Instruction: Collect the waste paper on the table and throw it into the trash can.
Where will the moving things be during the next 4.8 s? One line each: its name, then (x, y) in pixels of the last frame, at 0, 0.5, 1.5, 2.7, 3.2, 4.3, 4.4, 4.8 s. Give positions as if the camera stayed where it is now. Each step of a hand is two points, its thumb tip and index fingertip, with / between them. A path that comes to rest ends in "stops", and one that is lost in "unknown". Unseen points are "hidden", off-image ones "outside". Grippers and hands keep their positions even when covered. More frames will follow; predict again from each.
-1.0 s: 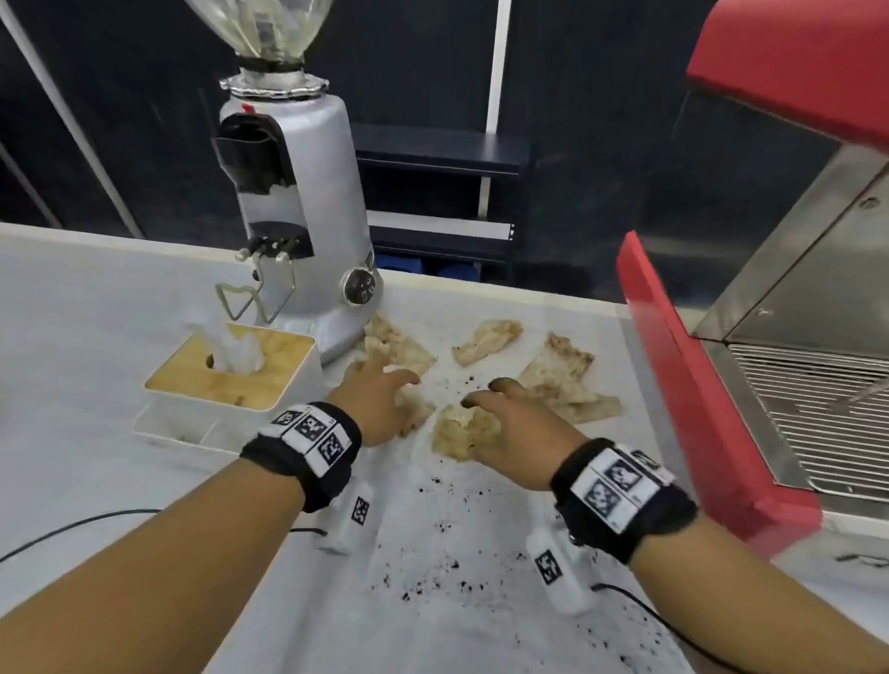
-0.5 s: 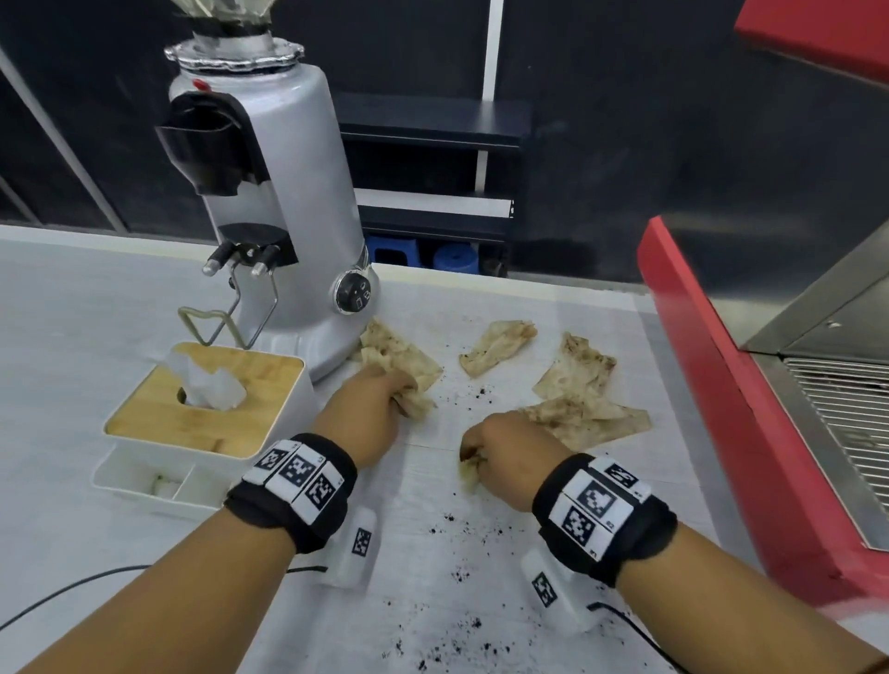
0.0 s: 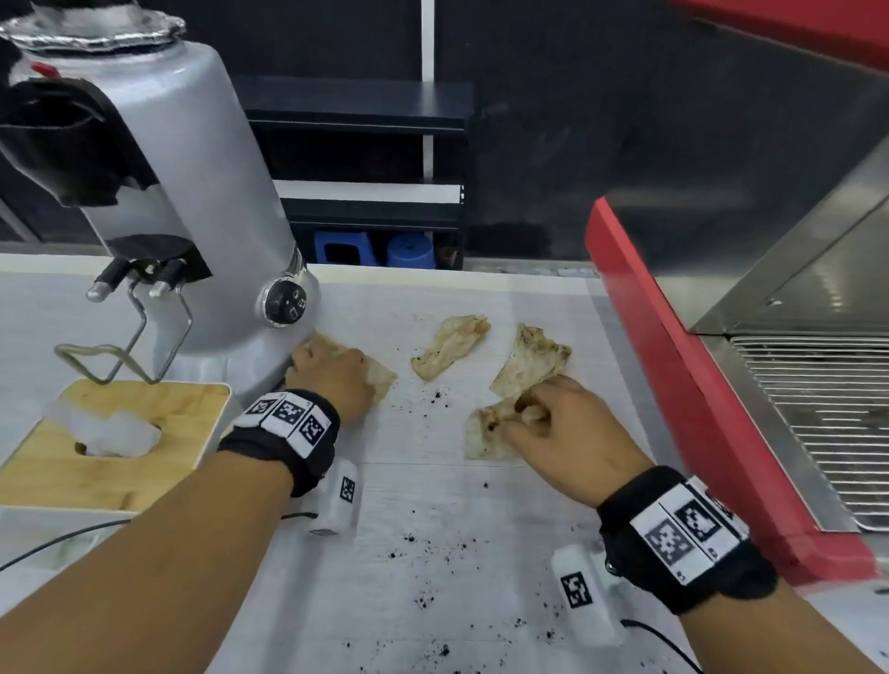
twisted stained tissue: (450, 346) (450, 346) (429, 341) outside outside outside outside outside
wide stained tissue: (531, 360) (531, 360) (530, 344) outside hidden outside outside outside
left hand: (365, 392)/(357, 365) (409, 322)/(440, 324) (438, 321)/(442, 320) outside outside outside outside outside
right hand: (510, 423)/(527, 431) (514, 425)/(535, 414) (501, 374)/(517, 345) outside unknown

